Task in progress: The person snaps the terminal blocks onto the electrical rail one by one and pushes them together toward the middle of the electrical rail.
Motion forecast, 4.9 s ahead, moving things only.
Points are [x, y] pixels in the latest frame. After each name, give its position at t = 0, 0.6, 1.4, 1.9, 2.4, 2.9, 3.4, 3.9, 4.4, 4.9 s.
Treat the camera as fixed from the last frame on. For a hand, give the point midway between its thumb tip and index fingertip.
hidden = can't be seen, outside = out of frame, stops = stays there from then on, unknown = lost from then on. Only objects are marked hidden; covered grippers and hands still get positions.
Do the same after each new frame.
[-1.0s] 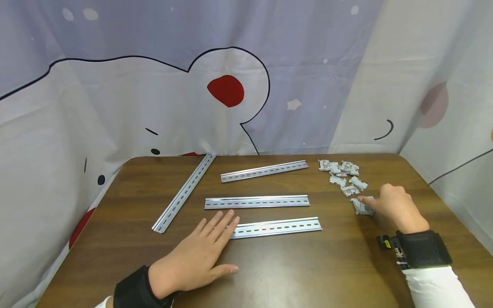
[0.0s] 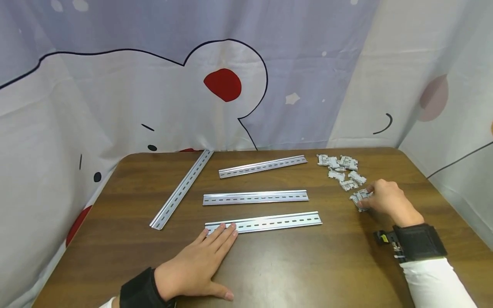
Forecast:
grey terminal block: [360, 198] [343, 188] [321, 216] [316, 214] [316, 214] [317, 215] [314, 215] [296, 215] [277, 215] [259, 216]
right hand: [356, 198] [342, 192] [316, 211] [314, 209] [314, 209] [311, 210] [308, 212] [290, 212] [270, 213] [253, 214]

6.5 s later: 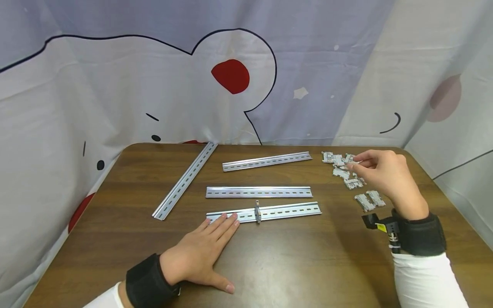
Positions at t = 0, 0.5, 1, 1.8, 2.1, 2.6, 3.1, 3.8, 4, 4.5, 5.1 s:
grey terminal block: [375, 198] [375, 198] [375, 198] [365, 189] [361, 184] [325, 203] [320, 207] stops
right hand: [345, 164] [374, 177] [371, 197] unknown

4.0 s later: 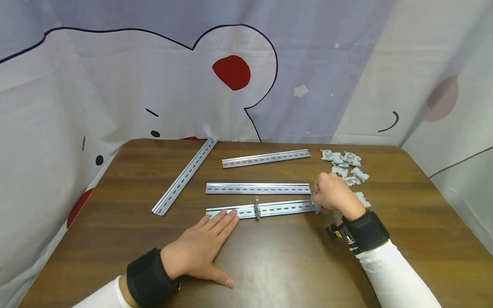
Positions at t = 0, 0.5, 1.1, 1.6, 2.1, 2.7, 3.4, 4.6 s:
grey terminal block: [315, 204] [316, 205] [315, 204] [309, 205] [286, 206] [265, 207] [259, 208] [259, 208]
right hand: [317, 196] [315, 196] [314, 200] [307, 201] [285, 203] [264, 204] [258, 205] [288, 179]

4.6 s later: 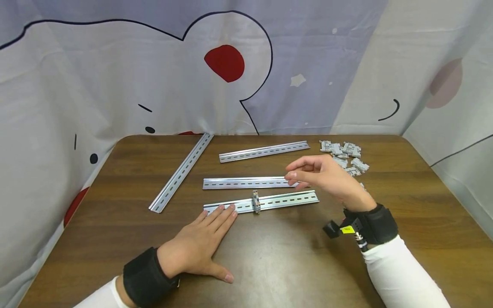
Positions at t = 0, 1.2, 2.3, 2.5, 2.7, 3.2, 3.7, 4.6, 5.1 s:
grey terminal block: hidden [361, 191] [357, 185] [355, 185] [352, 187] [330, 190] [319, 194] [315, 193] [314, 195]
right hand: [287, 173] [358, 188] [355, 185] [356, 184] [348, 184] [326, 188] [317, 190] stops

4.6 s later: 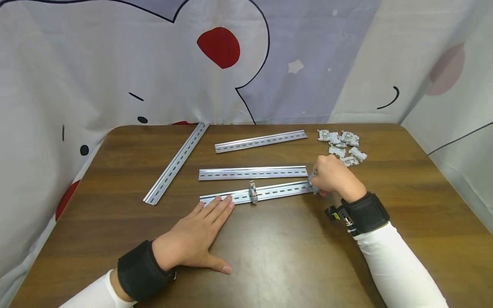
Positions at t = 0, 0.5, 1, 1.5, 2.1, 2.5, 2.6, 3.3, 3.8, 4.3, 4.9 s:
grey terminal block: [313, 184] [312, 186] [314, 185] [313, 185] [300, 187] [290, 189] [288, 190] [268, 192] [258, 194] [257, 195] [258, 191]
right hand: [316, 180] [313, 180] [311, 180] [312, 181] [298, 183] [289, 185] [287, 184] [267, 187] [257, 189] [257, 189] [298, 184]

